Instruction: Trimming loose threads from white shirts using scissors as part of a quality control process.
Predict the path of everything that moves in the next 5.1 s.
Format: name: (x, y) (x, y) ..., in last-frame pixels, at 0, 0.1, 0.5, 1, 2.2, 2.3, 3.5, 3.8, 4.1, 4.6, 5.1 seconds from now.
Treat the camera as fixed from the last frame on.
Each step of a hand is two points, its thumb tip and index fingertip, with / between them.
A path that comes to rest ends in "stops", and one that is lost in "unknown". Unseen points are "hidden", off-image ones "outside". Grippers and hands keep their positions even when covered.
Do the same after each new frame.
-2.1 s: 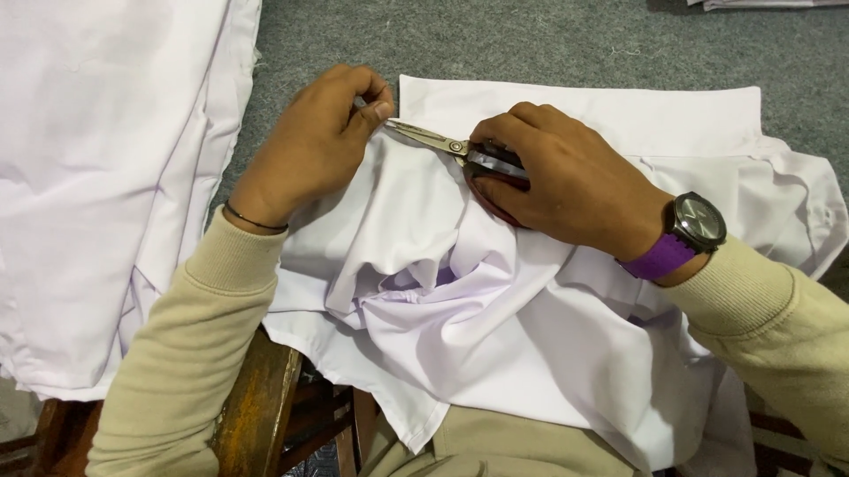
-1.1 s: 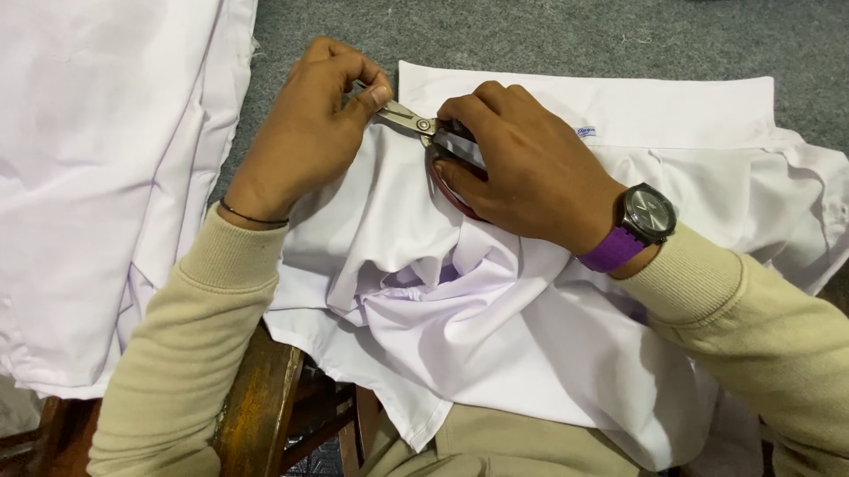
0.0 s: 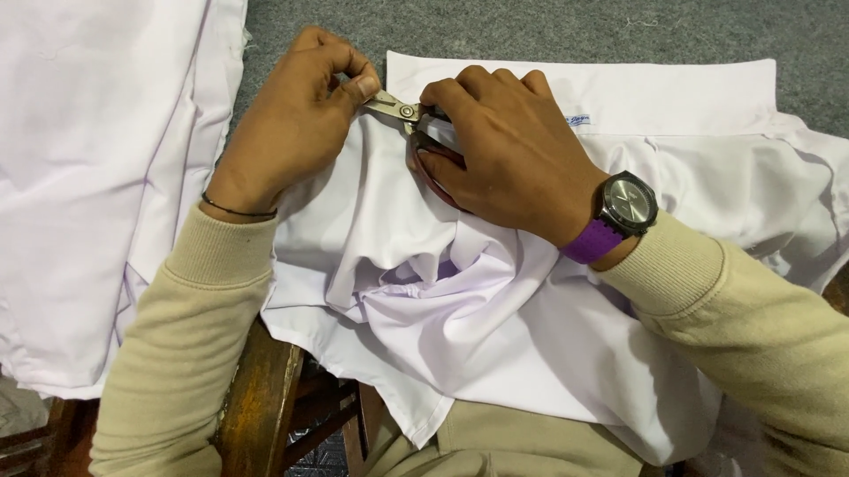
red-handled scissors: (417, 119) (416, 120) (412, 116) (410, 116) (529, 62) (536, 50) hidden hidden hidden outside outside
white collared shirt: (517, 262) (517, 263) (517, 262) (516, 263) (526, 260) (530, 253) (646, 359) (502, 362) (577, 299) (578, 235) (569, 233)
left hand: (373, 81)/(379, 90) (372, 79)/(377, 90) (371, 79)/(376, 90) (369, 79)/(373, 94) (384, 105)/(379, 77) (388, 102)/(385, 65) (298, 311)/(356, 267) (169, 230)/(237, 191) (216, 228)/(261, 209) (339, 19)/(302, 70) (440, 122)/(426, 55)
right hand: (423, 158)/(432, 107) (423, 156)/(432, 112) (421, 152)/(430, 108) (421, 151)/(426, 105) (537, 102)/(541, 44) (542, 89)/(544, 29) unknown

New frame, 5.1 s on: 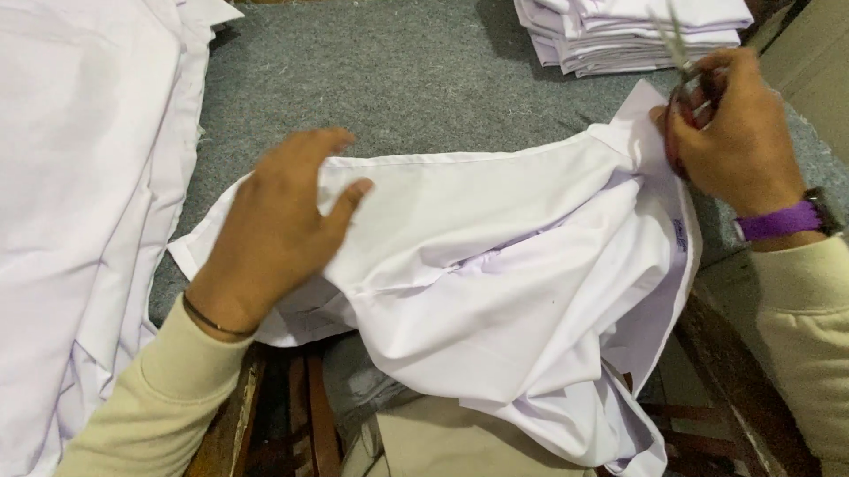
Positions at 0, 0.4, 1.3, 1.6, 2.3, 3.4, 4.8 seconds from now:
red-handled scissors: (690, 82) (597, 142) (644, 160) (670, 170) (659, 169) (651, 142) outside
white collared shirt: (484, 272) (482, 279) (483, 270) (494, 267) (495, 254) (480, 261) (503, 259)
left hand: (367, 193)/(354, 144) (428, 272)/(408, 201) (247, 226)/(230, 211) (225, 227)/(223, 215) (230, 125)/(193, 71) (300, 173)/(296, 140) (362, 331)/(380, 296)
right hand: (663, 111)/(704, 68) (581, 174)/(610, 128) (626, 216)/(641, 144) (649, 223)/(665, 149) (642, 216)/(649, 151) (639, 179)/(647, 129) (828, 257)/outside

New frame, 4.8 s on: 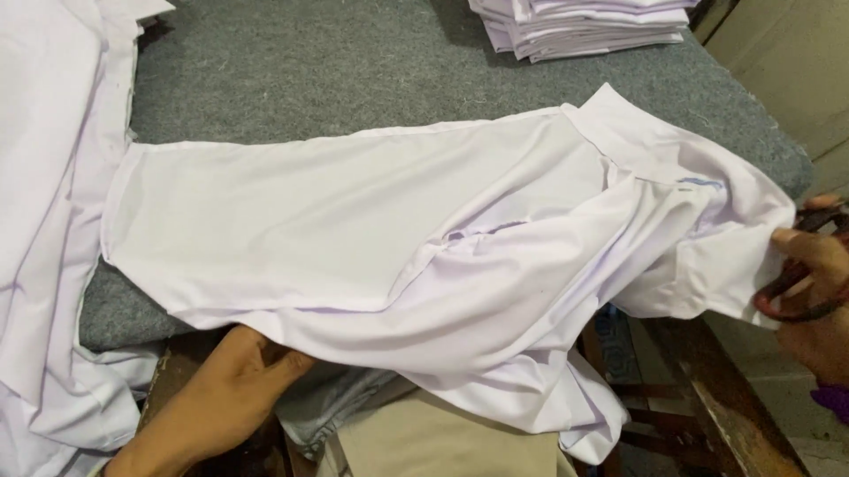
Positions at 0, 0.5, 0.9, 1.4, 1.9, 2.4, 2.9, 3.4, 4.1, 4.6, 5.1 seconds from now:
red-handled scissors: (812, 258) (742, 194) (690, 147) (630, 92) (663, 75) (646, 167) (669, 183) (663, 114) (639, 152) (711, 100) (716, 96)
white collared shirt: (464, 252) (470, 255) (440, 282) (432, 280) (443, 273) (452, 276) (456, 283) (447, 272) (457, 285) (470, 281) (473, 273)
left hand: (316, 338)/(337, 299) (95, 239)/(60, 226) (176, 253)/(172, 213) (196, 165)/(185, 173) (280, 267)/(249, 167) (310, 328)/(323, 322) (267, 255)/(242, 208) (252, 204)/(195, 141) (232, 325)/(210, 247) (142, 159)/(141, 123) (155, 153)/(159, 143)

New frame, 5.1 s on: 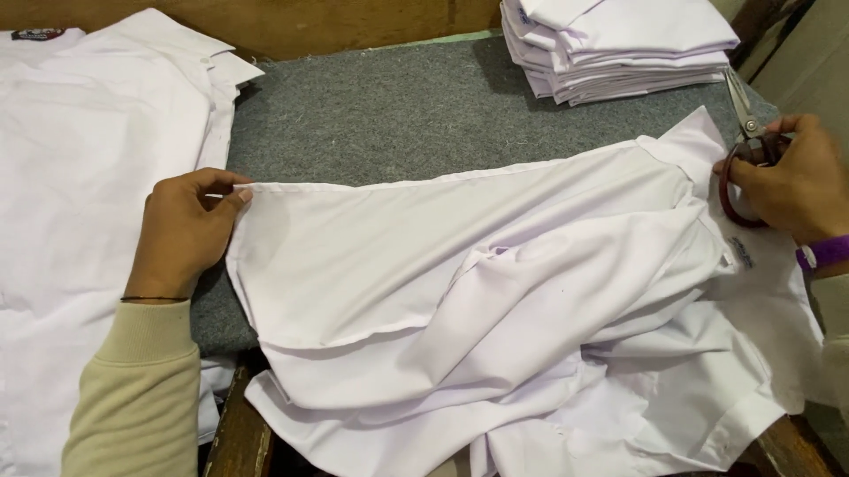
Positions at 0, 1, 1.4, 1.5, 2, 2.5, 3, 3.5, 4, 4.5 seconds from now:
red-handled scissors: (753, 136) (333, 184) (311, 192) (312, 197) (312, 196) (312, 195) (307, 194) (302, 191) (306, 187) (295, 192)
left hand: (248, 196)/(250, 187) (213, 166)/(221, 167) (226, 190)/(237, 168) (234, 191)/(244, 173) (238, 191)/(250, 183) (240, 189)/(248, 189) (236, 183)/(241, 185) (238, 187)/(243, 188) stops
right hand: (720, 165)/(766, 137) (352, 207)/(334, 167) (326, 211)/(321, 179) (325, 212)/(321, 186) (326, 218)/(319, 190) (324, 217)/(319, 192) (319, 213)/(316, 188) (319, 206)/(313, 187) (322, 204)/(322, 186) (310, 205)/(313, 195)

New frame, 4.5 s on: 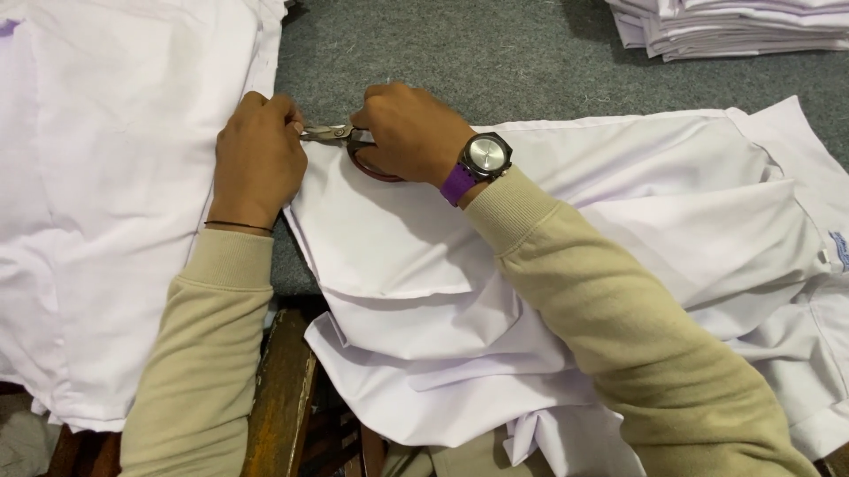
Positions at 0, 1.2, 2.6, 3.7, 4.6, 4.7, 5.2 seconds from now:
red-handled scissors: (349, 134) (349, 132) outside outside (848, 103) stops
white collared shirt: (568, 276) (565, 276) (579, 290) (589, 282) (572, 285) stops
left hand: (284, 127)/(297, 129) (286, 128)/(301, 123) (312, 276)/(308, 249) (591, 114)/(591, 93) (654, 102)/(655, 109) (659, 100)/(662, 101) (662, 99)/(661, 101)
right hand: (364, 150)/(367, 139) (359, 144)/(369, 135) outside outside (815, 148)/outside stops

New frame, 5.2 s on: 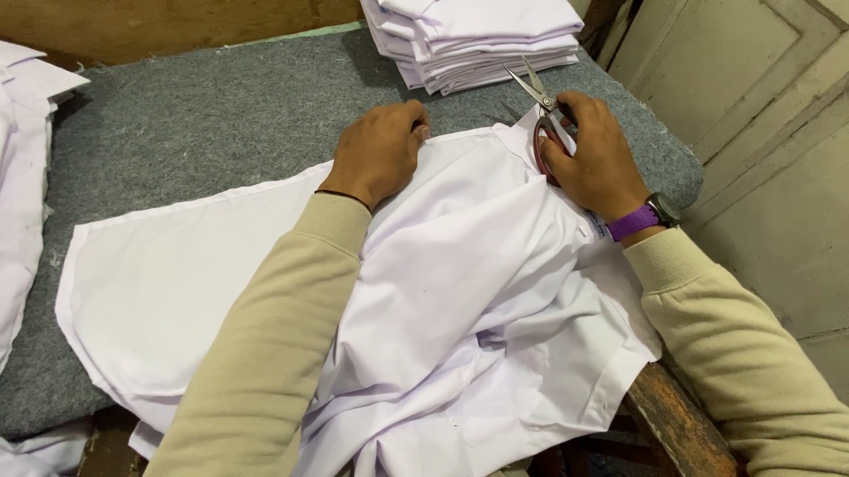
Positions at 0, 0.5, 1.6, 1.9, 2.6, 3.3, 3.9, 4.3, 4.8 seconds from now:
red-handled scissors: (549, 107) (549, 109) (547, 110) (547, 111) (573, 152) (559, 152) (537, 146) (517, 164) (519, 159)
left hand: (418, 128)/(423, 129) (408, 112)/(415, 106) (418, 128)/(422, 131) (422, 121)/(428, 111) (485, 121)/(500, 118) (416, 108)/(439, 64) (440, 138)/(449, 130) (433, 134)/(436, 142) (431, 123)/(436, 129)
right hand: (543, 146)/(559, 98) (546, 144)/(558, 100) (542, 148)/(557, 100) (542, 148)/(556, 100) (583, 171)/(570, 148) (565, 170)/(559, 140) (551, 172)/(543, 130) (526, 184)/(519, 159) (531, 184)/(525, 153)

